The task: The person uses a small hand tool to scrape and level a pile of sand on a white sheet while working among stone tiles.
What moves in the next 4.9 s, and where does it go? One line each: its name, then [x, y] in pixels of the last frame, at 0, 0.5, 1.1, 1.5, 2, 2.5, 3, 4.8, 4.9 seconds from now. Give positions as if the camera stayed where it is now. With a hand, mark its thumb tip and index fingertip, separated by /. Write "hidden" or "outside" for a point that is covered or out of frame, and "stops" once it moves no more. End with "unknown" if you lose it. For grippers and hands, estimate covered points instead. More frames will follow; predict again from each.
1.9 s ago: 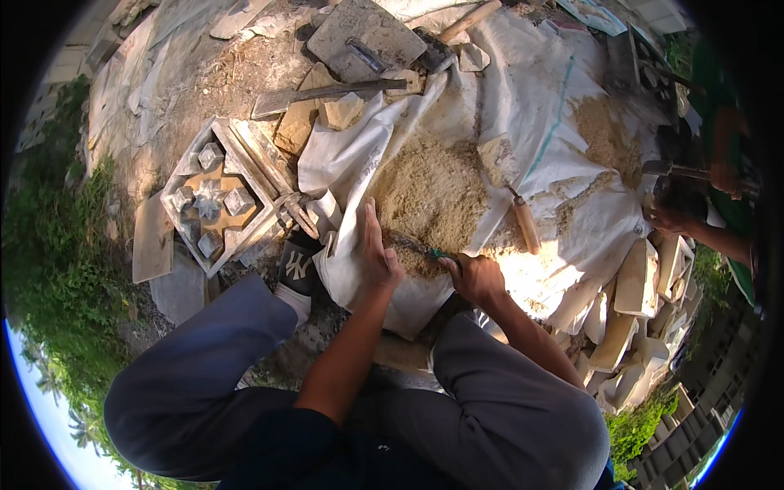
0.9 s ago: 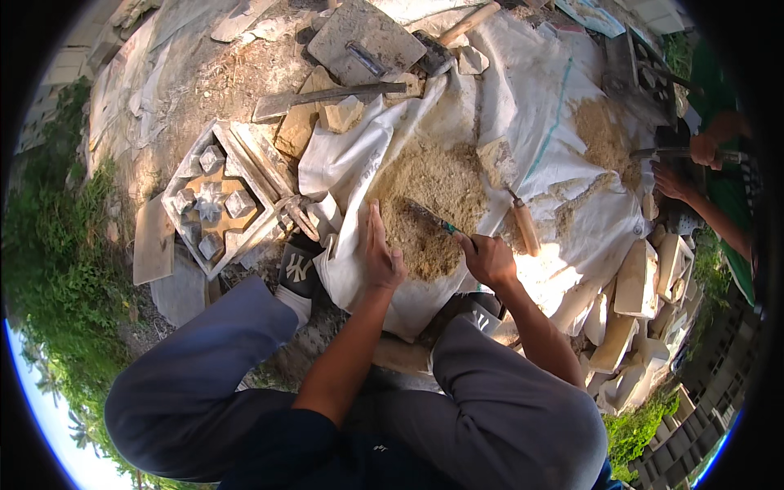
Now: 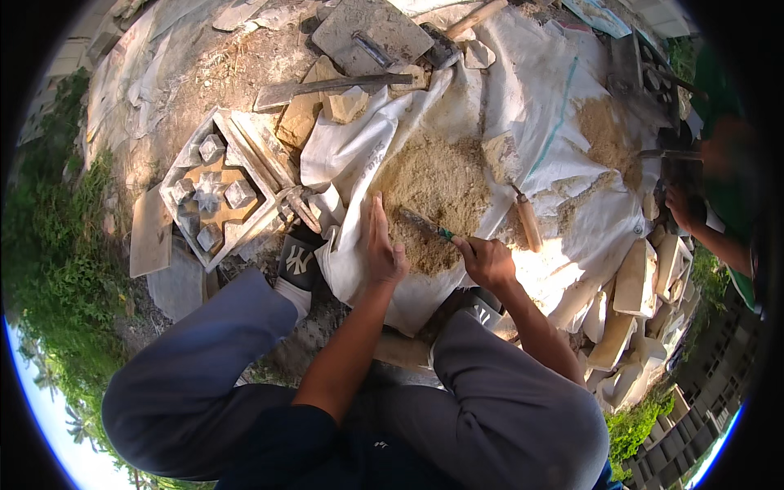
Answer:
green-handled hammer: [441, 232] [439, 234] [433, 241] [452, 243] [440, 231] [448, 222] [452, 218] [471, 195] [469, 198]
right hand: [453, 249]/[470, 252] [450, 246]/[468, 255] [446, 254]/[461, 263] [455, 255]/[466, 257] [450, 239]/[468, 247] [460, 233]/[477, 243] [465, 229]/[478, 245] [469, 210]/[474, 221] [469, 211]/[474, 220]

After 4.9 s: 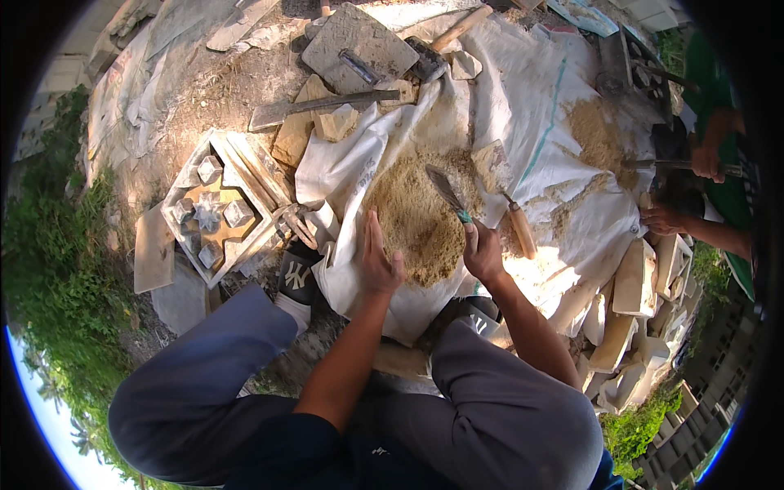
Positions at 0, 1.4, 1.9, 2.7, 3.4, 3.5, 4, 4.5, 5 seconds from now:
green-handled hammer: [459, 209] [452, 201] [484, 219] [453, 218] [433, 210] [441, 221] [433, 241] [433, 239] [488, 238]
right hand: [460, 222]/[466, 231] [472, 220]/[478, 242] [486, 233]/[485, 251] [458, 233]/[468, 249] [454, 225]/[464, 245] [456, 235]/[466, 252] [453, 253]/[468, 259] [456, 250]/[464, 274] [470, 252]/[479, 287]

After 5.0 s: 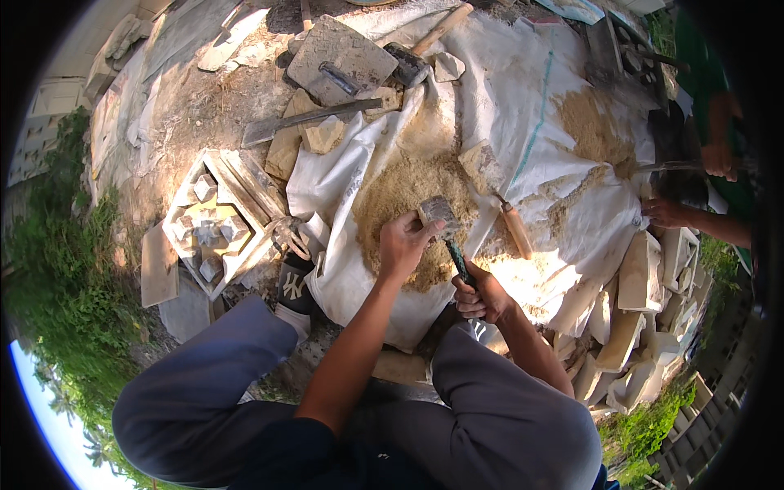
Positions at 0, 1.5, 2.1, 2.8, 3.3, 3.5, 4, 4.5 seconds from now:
green-handled hammer: [451, 245] [513, 204] stops
wooden-handled trowel: [501, 200] [507, 196] [492, 203] [501, 181] [439, 235] [421, 258] [465, 233] [436, 251]
left hand: [437, 220]/[430, 218] [380, 230]/[367, 210] [370, 226]/[366, 212] [359, 230]/[345, 206] [332, 233]/[316, 212] [335, 235]/[328, 227] [329, 244]/[326, 233] [322, 237]/[322, 226]
right hand: [466, 255]/[476, 290] [521, 209]/[529, 195] [493, 223]/[501, 211] [498, 199]/[507, 187] [445, 245]/[448, 219] [442, 266]/[439, 242] [470, 249]/[469, 224] [450, 268]/[445, 245]

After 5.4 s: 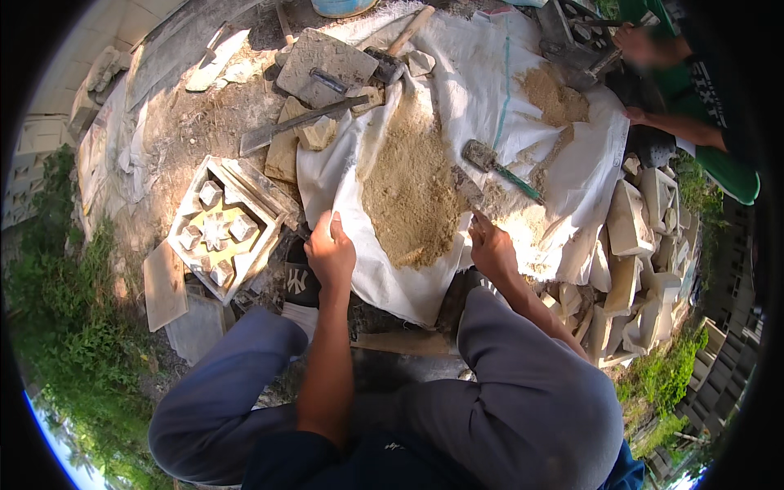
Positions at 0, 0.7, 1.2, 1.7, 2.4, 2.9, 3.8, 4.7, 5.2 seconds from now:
wooden-handled trowel: [474, 211] [445, 212] [434, 189] [456, 222] [431, 220] [414, 214] [439, 209] [450, 216] [470, 183]
left hand: [339, 209]/[338, 208] [373, 258]/[363, 258] [373, 234]/[382, 242] [362, 240]/[366, 246] [357, 241]/[360, 242] [352, 249]/[354, 249] [349, 241]/[354, 243] [346, 251]/[350, 253] [346, 252]/[350, 254]
right hand: [474, 231]/[476, 211] [450, 234]/[447, 214] [441, 210]/[437, 190] [453, 237]/[456, 217] [444, 232]/[437, 214] [429, 232]/[420, 213] [449, 233]/[441, 210] [455, 237]/[450, 218] [467, 196]/[471, 193]

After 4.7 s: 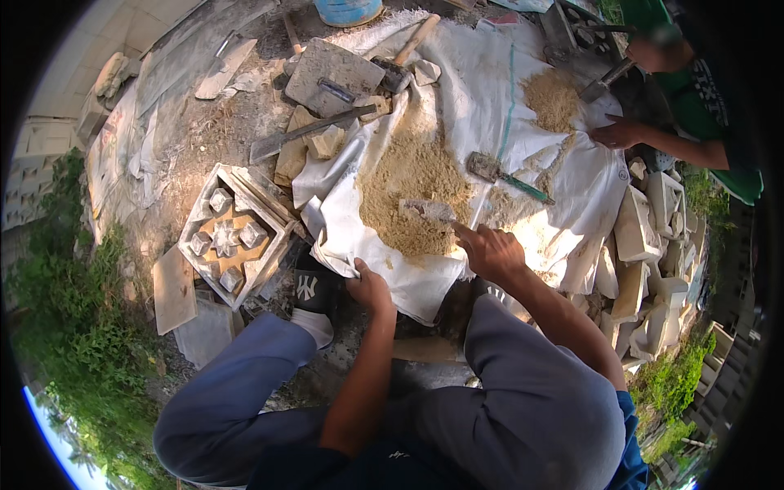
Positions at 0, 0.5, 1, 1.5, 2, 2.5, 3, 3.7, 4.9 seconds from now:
wooden-handled trowel: [453, 223] [473, 190] [441, 210] [441, 238] [444, 161] [432, 221] [448, 240] [459, 169] [446, 203]
left hand: [351, 259]/[355, 261] [351, 261]/[355, 262] [353, 263]/[357, 267] [356, 258]/[360, 262] [354, 263]/[354, 266] [353, 264]/[356, 266] [383, 259]/[376, 255] [345, 264]/[317, 269] [348, 251]/[316, 259]
right hand: [459, 244]/[453, 225] [470, 203]/[474, 200] [450, 222]/[449, 213] [450, 242]/[451, 233] [477, 177]/[453, 158] [446, 237]/[441, 215] [445, 263]/[449, 239] [492, 203]/[468, 167] [439, 225]/[443, 204]

